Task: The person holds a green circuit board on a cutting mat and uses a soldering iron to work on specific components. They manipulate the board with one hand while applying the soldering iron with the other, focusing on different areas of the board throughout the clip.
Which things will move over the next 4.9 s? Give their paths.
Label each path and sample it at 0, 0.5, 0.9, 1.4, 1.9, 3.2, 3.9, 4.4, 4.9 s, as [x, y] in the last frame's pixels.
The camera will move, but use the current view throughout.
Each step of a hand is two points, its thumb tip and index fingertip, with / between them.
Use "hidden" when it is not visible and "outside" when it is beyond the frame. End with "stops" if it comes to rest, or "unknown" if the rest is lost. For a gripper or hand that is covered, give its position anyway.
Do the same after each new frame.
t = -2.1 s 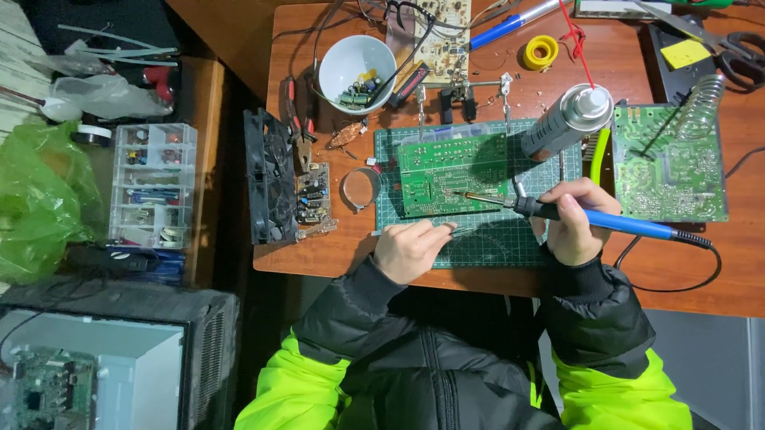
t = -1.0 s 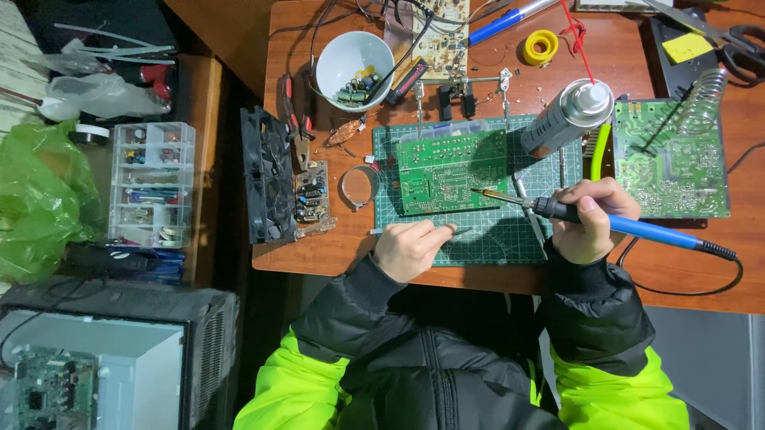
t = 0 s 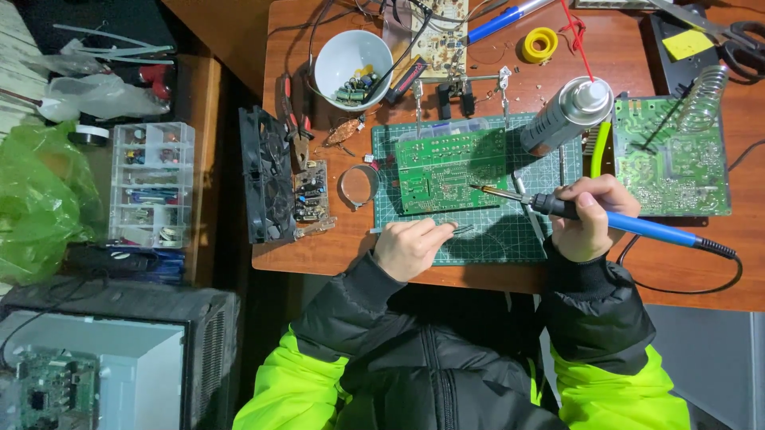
blue-handled soldering iron: [595, 216] [595, 216] [595, 216] [595, 216] [595, 216] [579, 220] [573, 222] [570, 222] [567, 224]
metal tweezers: [436, 229] [437, 229] [434, 229] [437, 229] [435, 229] [424, 214] stops
left hand: [450, 232]/[449, 231] [451, 231]/[448, 233] [450, 232]/[452, 226] [451, 230]/[448, 231] [448, 228]/[451, 229] [423, 215]/[436, 210] stops
right hand: [580, 191]/[564, 196] [580, 192]/[564, 197] [582, 191]/[563, 195] [581, 191]/[563, 196] [583, 192]/[563, 197] [547, 196]/[532, 205] [543, 194]/[532, 211] stops

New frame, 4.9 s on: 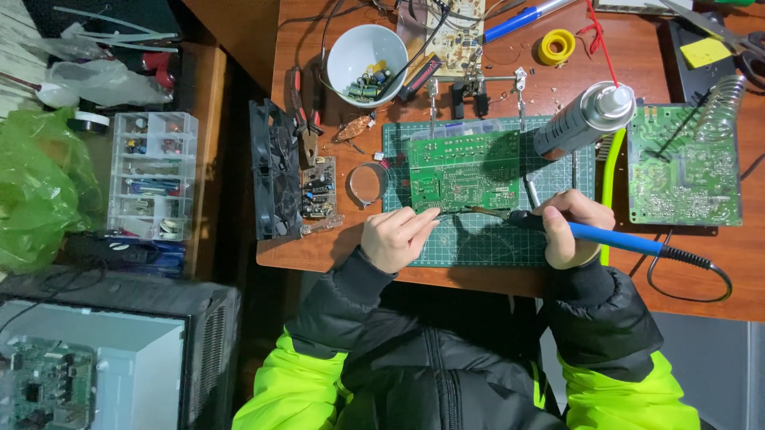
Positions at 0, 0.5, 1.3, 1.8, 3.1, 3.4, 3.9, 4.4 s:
right hand: [554, 201]/[541, 213] [550, 201]/[542, 217] [543, 206]/[535, 221] stops

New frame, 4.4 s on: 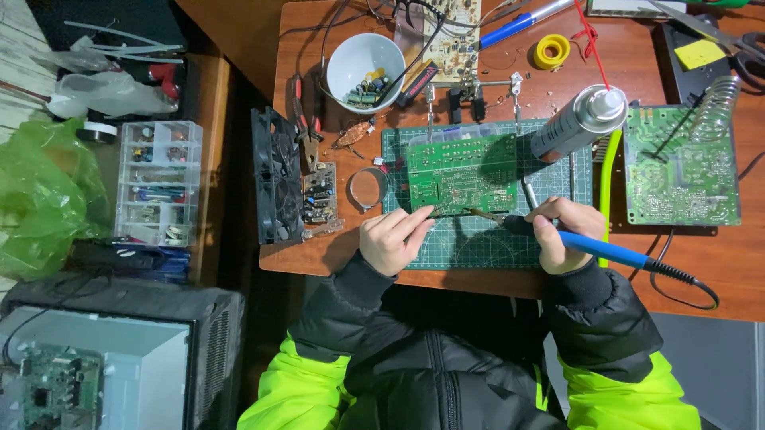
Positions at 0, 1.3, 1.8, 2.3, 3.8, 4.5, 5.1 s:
blue-handled soldering iron: [571, 240] [571, 238] [569, 238] [572, 239] [593, 231] [574, 235] [575, 233]
right hand: [537, 212]/[531, 228] [536, 211]/[531, 227] [536, 213]/[533, 229] [538, 211]/[534, 227] [555, 212]/[546, 215] [535, 209]/[529, 220] [541, 207]/[533, 217]

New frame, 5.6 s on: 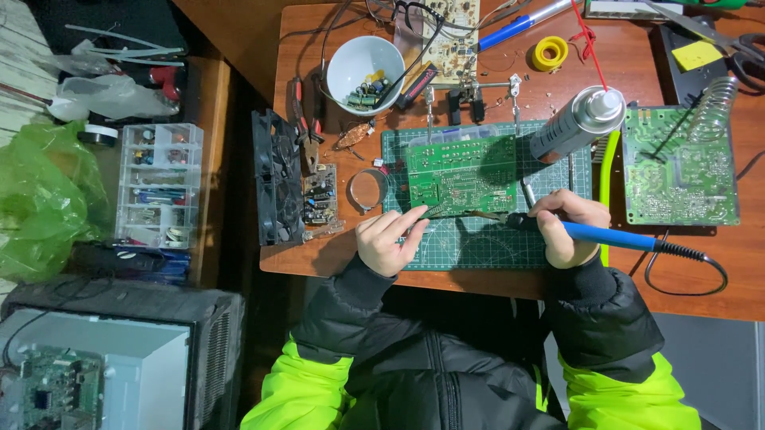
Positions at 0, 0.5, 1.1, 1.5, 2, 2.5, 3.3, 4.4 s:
blue-handled soldering iron: [576, 231] [576, 230] [624, 222] [566, 214] [638, 225] [634, 243] [628, 242] [625, 241]
metal tweezers: [423, 216] [424, 216] [440, 238] [439, 237] [438, 239] [443, 238] stops
left hand: [425, 220]/[427, 208] [426, 219]/[428, 209] [458, 245]/[455, 237] [456, 248]/[459, 237] [457, 248]/[458, 236] [460, 245]/[463, 232] [469, 235]/[471, 230] [463, 241]/[464, 229]
right hand: [540, 205]/[533, 216] [540, 205]/[532, 216] [606, 201]/[590, 206] [526, 205]/[526, 189] [632, 209]/[617, 203] [606, 225]/[591, 218] stops

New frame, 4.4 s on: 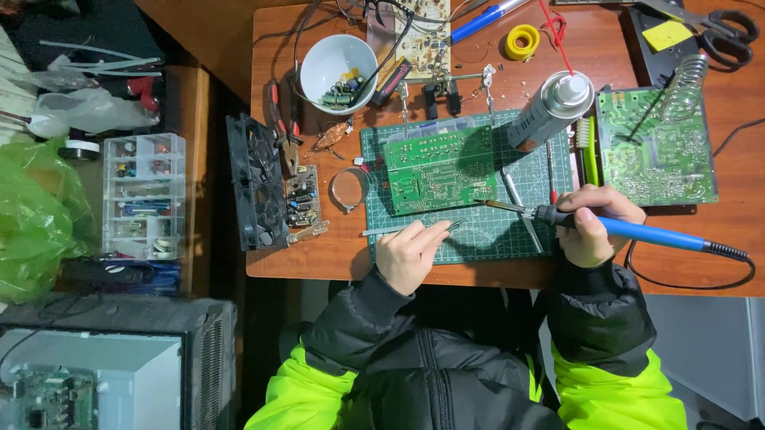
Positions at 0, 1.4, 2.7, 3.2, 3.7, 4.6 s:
blue-handled soldering iron: [605, 225] [603, 224] [602, 224] [604, 224] [585, 215] [568, 215]
metal tweezers: [429, 227] [427, 224] [432, 224] [430, 224] [409, 216] [413, 216]
left hand: [447, 234]/[448, 222] [448, 232]/[450, 215] [454, 227]/[456, 222] [448, 232]/[449, 219] [412, 221]/[413, 208] [406, 217]/[420, 210]
right hand: [581, 209]/[566, 203] [581, 208]/[565, 204] [581, 205]/[565, 203] [583, 208]/[567, 204] [550, 196]/[537, 199] [537, 196]/[526, 201]

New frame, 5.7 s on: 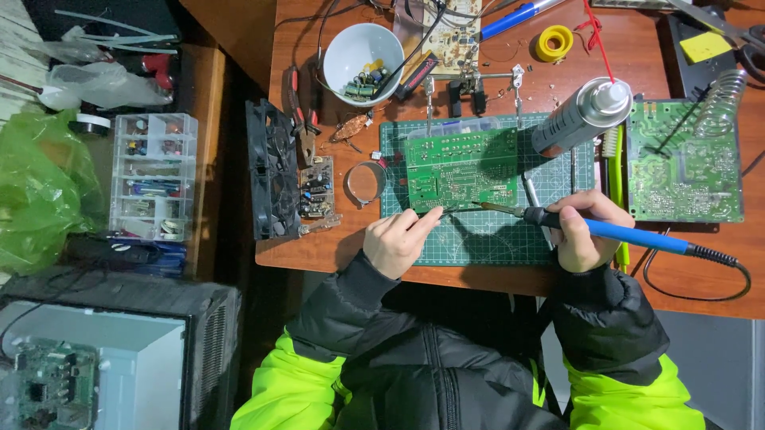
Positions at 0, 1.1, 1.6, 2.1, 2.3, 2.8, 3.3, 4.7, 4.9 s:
blue-handled soldering iron: [594, 227] [581, 224] [580, 224] [581, 223] [581, 225] [581, 224] [578, 223] stops
right hand: [564, 205]/[551, 208] [546, 204]/[532, 210] [545, 201]/[534, 210] [545, 200]/[534, 208] [549, 203]/[535, 208] [547, 202]/[535, 208] [543, 201]/[532, 209] stops

